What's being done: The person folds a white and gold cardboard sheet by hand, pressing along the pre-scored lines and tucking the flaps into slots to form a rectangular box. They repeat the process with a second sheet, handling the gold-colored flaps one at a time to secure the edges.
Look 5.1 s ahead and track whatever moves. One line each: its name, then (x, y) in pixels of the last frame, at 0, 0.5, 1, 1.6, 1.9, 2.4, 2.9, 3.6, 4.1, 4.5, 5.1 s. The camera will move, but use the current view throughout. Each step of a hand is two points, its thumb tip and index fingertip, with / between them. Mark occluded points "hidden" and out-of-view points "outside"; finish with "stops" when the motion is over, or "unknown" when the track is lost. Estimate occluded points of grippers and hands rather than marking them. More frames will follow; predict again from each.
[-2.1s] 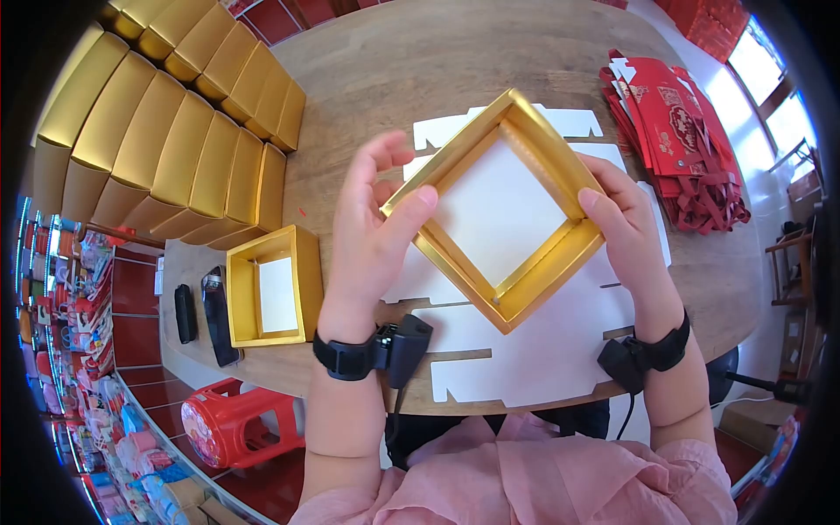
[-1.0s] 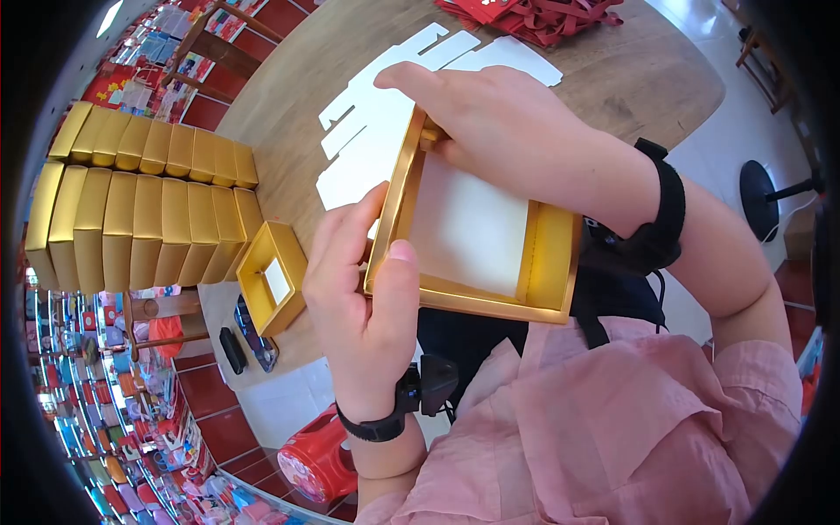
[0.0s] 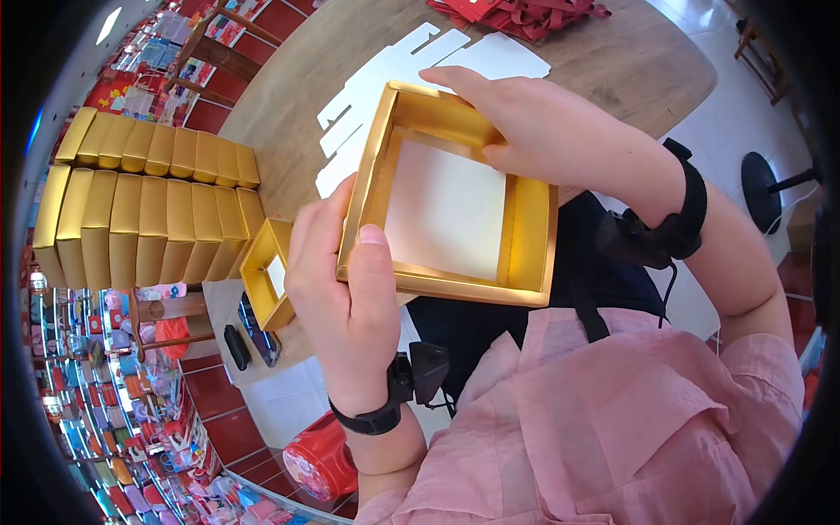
open gold cardboard box: (450, 199) (457, 199) (470, 202) (454, 203) (449, 201) (478, 195) (481, 197) (481, 194) (482, 167) (484, 164) (221, 265)
left hand: (367, 232)/(358, 183) (378, 238)/(362, 187) (402, 244)/(380, 188) (375, 241)/(362, 189) (366, 227)/(363, 185) (408, 215)/(417, 205) (410, 212)/(417, 203) (411, 209)/(414, 215) (409, 220)/(395, 189) (414, 238)/(384, 185) (204, 320)/(220, 313)
right hand: (495, 142)/(432, 77) (498, 140)/(433, 81) (471, 134)/(419, 80) (485, 140)/(440, 89) (493, 131)/(466, 105) (487, 126)/(480, 124) (489, 131)/(485, 130) (472, 131)/(481, 124) (532, 127)/(516, 102) (529, 115)/(508, 73) (579, 87)/(561, 96)

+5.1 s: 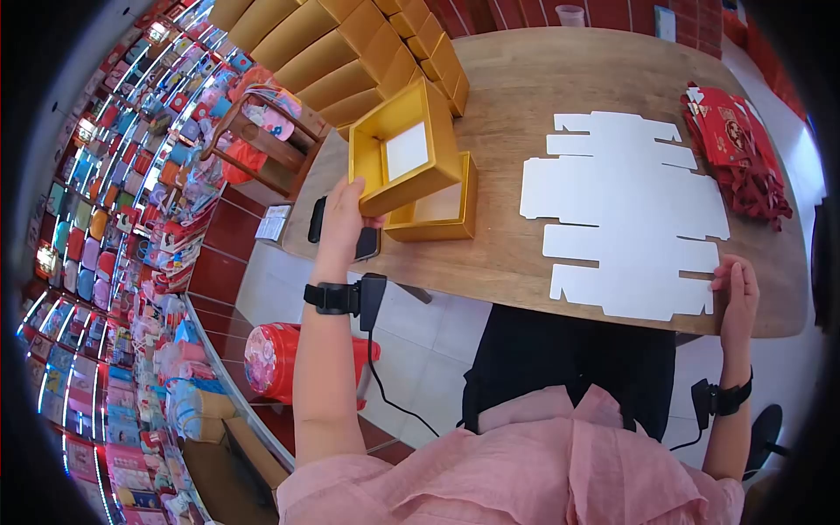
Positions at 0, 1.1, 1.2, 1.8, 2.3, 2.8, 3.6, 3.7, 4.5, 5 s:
open gold cardboard box: (404, 148) (424, 182) stops
white and gold die-cut cardboard sheet: (625, 210) (641, 227) (642, 229) (667, 214) (643, 238) (640, 235) (635, 228) stops
left hand: (357, 176)/(372, 183) (578, 318)/(579, 270) (581, 320)/(579, 273) (606, 281)/(596, 226) (583, 305)/(605, 284) (599, 304)/(596, 292) (602, 281)/(588, 275) (602, 283)/(588, 277) (615, 267)/(612, 259) (614, 261)/(614, 255)
right hand: (736, 263)/(722, 259) (691, 296)/(693, 286) (686, 303)/(691, 288) (712, 273)/(714, 266) (680, 328)/(679, 315) (672, 315)/(677, 302) (669, 291)/(699, 284) (669, 292)/(700, 285) (662, 275)/(659, 266) (656, 267)/(652, 260)

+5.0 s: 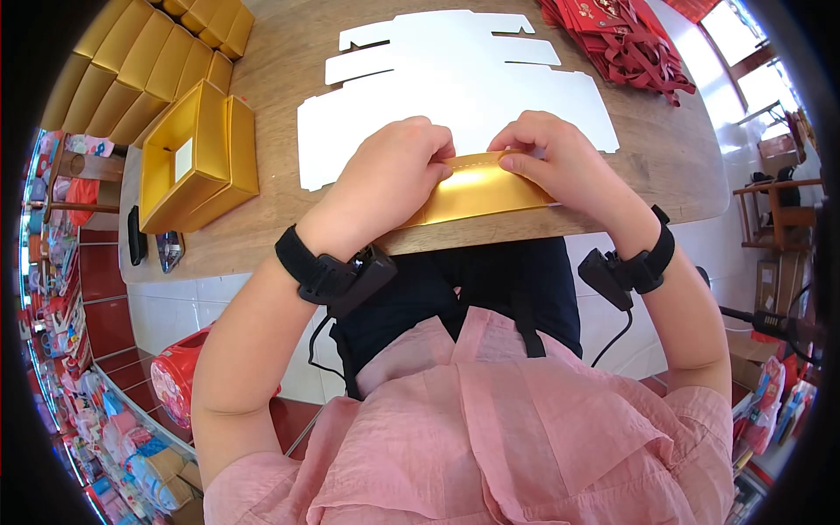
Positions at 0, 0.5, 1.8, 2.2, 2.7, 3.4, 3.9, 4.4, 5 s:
white and gold die-cut cardboard sheet: (455, 109) (455, 106) (457, 108) (457, 110) (456, 111) (458, 106) (456, 93) (466, 88) (535, 42)
left hand: (440, 166)/(440, 159) (436, 163)/(436, 164) (428, 231)/(429, 168) (420, 197)/(416, 171) (431, 228)/(445, 205) (443, 166)/(433, 159) (441, 141)/(436, 114) (437, 146)/(434, 114) (325, 88)/(354, 57)
right hand: (505, 161)/(498, 153) (508, 152)/(501, 154) (536, 211)/(532, 158) (532, 192)/(533, 165) (519, 192)/(517, 166) (514, 165)/(527, 155) (511, 139)/(516, 105) (512, 147)/(514, 110) (518, 279)/(506, 268)

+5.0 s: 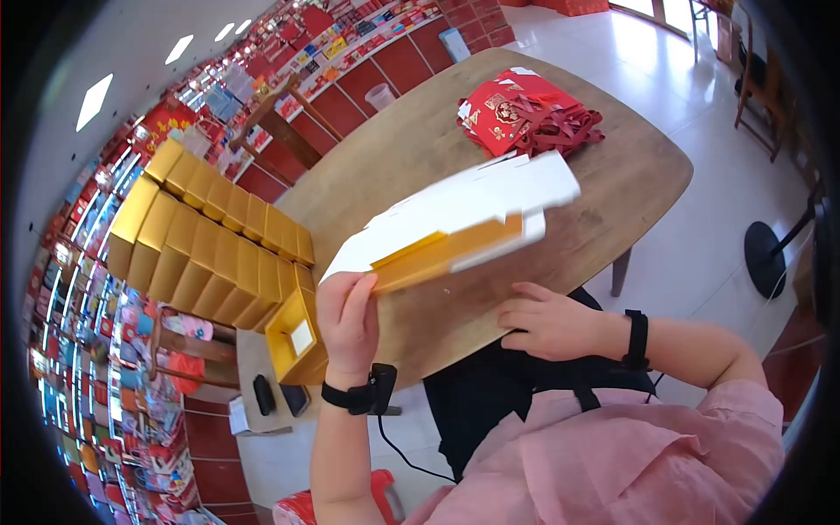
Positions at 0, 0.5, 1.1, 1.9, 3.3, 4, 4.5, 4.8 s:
white and gold die-cut cardboard sheet: (446, 220) (432, 244) (457, 221) (428, 204) (420, 248) (435, 249) (441, 258) (436, 263)
left hand: (371, 288)/(375, 275) (450, 321)/(433, 285) (392, 324)/(402, 306) (451, 254)/(427, 226) (443, 318)/(443, 282) (442, 323)/(445, 302) (460, 344)/(458, 316) (460, 345)/(457, 320)
right hand: (522, 346)/(511, 342) (506, 333)/(490, 287) (501, 328)/(491, 297) (505, 316)/(499, 298) (478, 324)/(472, 271) (514, 286)/(486, 272) (515, 309)/(492, 293) (512, 309)/(489, 292)

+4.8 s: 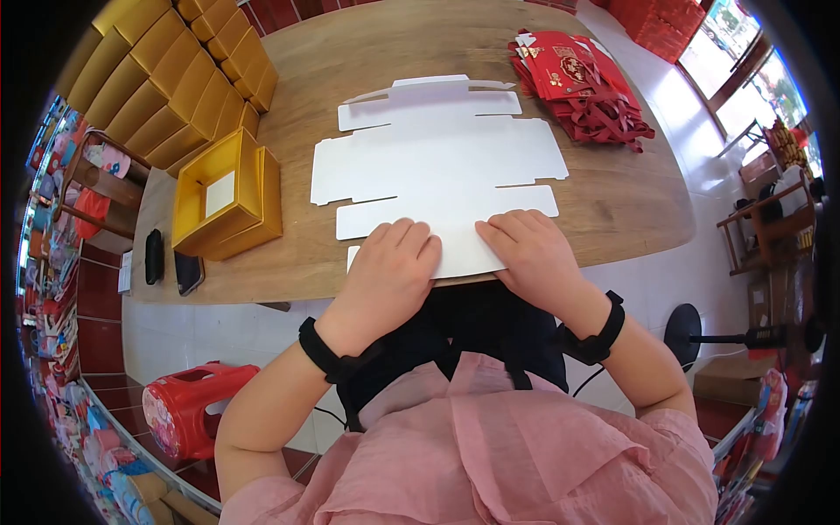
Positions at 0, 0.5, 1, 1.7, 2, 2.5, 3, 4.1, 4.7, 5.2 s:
white and gold die-cut cardboard sheet: (437, 167) (434, 178) (435, 165) (433, 164) (427, 161) (445, 123) (441, 135) (435, 142) (431, 147) (453, 153)
left hand: (420, 276)/(434, 245) (429, 276)/(432, 272) (436, 223)/(423, 221) (427, 229)/(404, 199) (405, 190)/(387, 163) (370, 205)/(361, 199) (408, 223)/(408, 225) (151, 244)/(155, 246) (135, 223)/(132, 218) (408, 260)/(423, 203)
right hand: (497, 260)/(484, 229) (507, 261)/(498, 252) (493, 223)/(500, 220) (486, 214)/(484, 177) (495, 207)/(499, 194) (521, 147)/(517, 147) (517, 168)/(522, 171) (514, 190)/(527, 192) (515, 196)/(528, 197) (519, 233)/(514, 225)

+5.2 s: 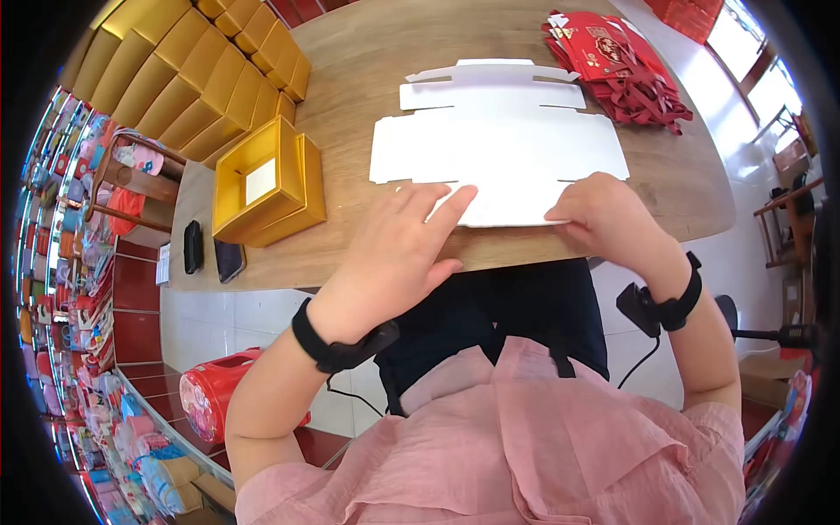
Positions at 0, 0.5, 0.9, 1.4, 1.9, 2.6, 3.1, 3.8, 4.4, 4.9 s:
white and gold die-cut cardboard sheet: (496, 144) (497, 154) (495, 153) (497, 160) stops
left hand: (452, 257)/(467, 199) (468, 227)/(455, 207) (477, 229)/(464, 187) (488, 258)/(485, 246) (474, 279)/(489, 262) (482, 231)/(460, 202) (479, 203)/(466, 202) (477, 198)/(469, 197) (485, 199)/(485, 196) (489, 224)/(491, 219)
right hand: (565, 228)/(560, 220) (549, 212)/(552, 174) (548, 208)/(547, 171) (566, 245)/(567, 229) (569, 254)/(572, 254) (552, 220)/(534, 163) (551, 202)/(549, 184) (547, 189)/(548, 182) (538, 193)/(542, 192) (550, 215)/(553, 215)

